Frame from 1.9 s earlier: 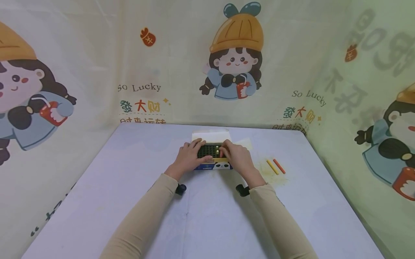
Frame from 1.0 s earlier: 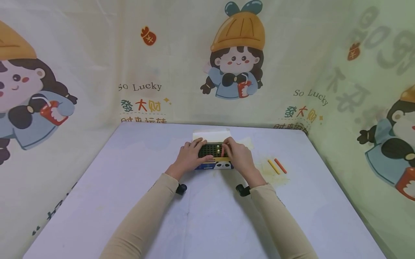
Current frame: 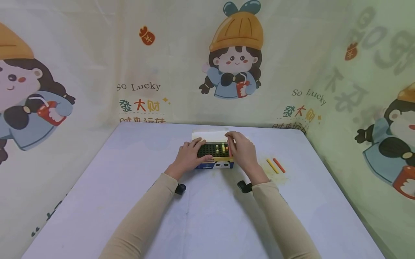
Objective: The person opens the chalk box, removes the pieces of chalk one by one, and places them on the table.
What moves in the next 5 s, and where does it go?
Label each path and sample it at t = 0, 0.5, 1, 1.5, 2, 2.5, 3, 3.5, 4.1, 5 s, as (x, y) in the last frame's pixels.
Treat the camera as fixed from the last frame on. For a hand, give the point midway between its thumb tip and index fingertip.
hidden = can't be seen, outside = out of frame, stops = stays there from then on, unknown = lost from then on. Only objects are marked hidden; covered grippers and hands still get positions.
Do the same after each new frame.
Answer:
pink chalk stick: (230, 147) (241, 144) (255, 142) (265, 144) (275, 151) (278, 158) (275, 162) stops
right hand: (227, 137) (236, 136) (249, 135) (259, 140) (268, 148) (273, 155) (273, 159) (272, 159) (271, 154) (263, 138)

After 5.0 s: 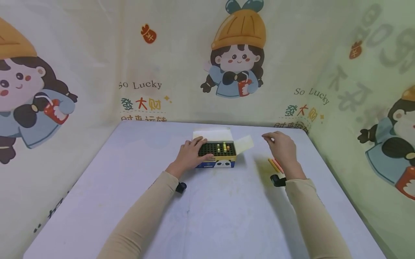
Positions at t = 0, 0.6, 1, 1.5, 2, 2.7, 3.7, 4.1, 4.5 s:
right hand: (265, 138) (254, 134) (240, 136) (229, 143) (226, 145) stops

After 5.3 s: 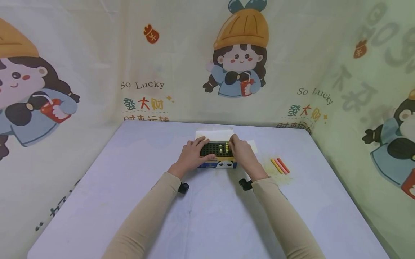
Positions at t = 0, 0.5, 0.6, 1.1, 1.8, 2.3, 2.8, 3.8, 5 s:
orange chalk stick: (231, 146) (234, 145) (234, 145) (236, 142) (245, 140) (252, 142) (259, 144) (270, 155) (274, 161)
right hand: (229, 144) (231, 140) (230, 139) (233, 135) (239, 136) (247, 138) (254, 139) (267, 153) (272, 160)

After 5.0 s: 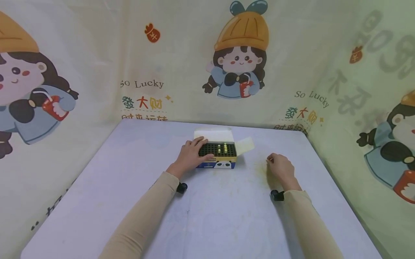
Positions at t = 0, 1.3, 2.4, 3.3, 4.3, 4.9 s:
orange chalk stick: (271, 161) (274, 161) hidden hidden hidden (278, 167)
right hand: (269, 161) (273, 161) (273, 158) (267, 148) (247, 138) (234, 141)

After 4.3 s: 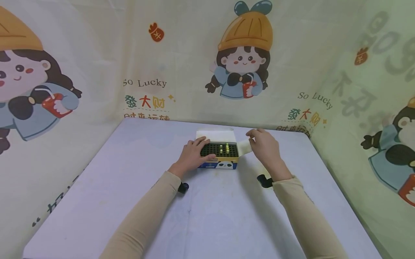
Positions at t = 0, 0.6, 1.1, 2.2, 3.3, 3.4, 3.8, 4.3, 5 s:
right hand: (250, 138) (237, 141) (230, 146) (227, 151) (226, 151) (226, 151) (226, 150) (227, 150) (227, 147)

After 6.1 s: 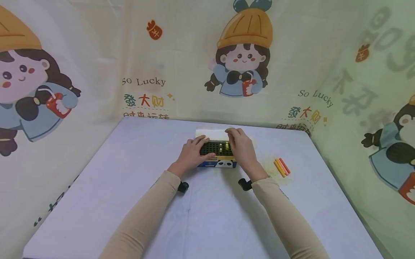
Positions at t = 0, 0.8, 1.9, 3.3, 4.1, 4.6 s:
yellow chalk stick: (231, 141) (243, 141) (259, 146) (268, 157) (272, 159) (273, 160)
right hand: (226, 134) (237, 135) (254, 140) (266, 156) (272, 157) (273, 159)

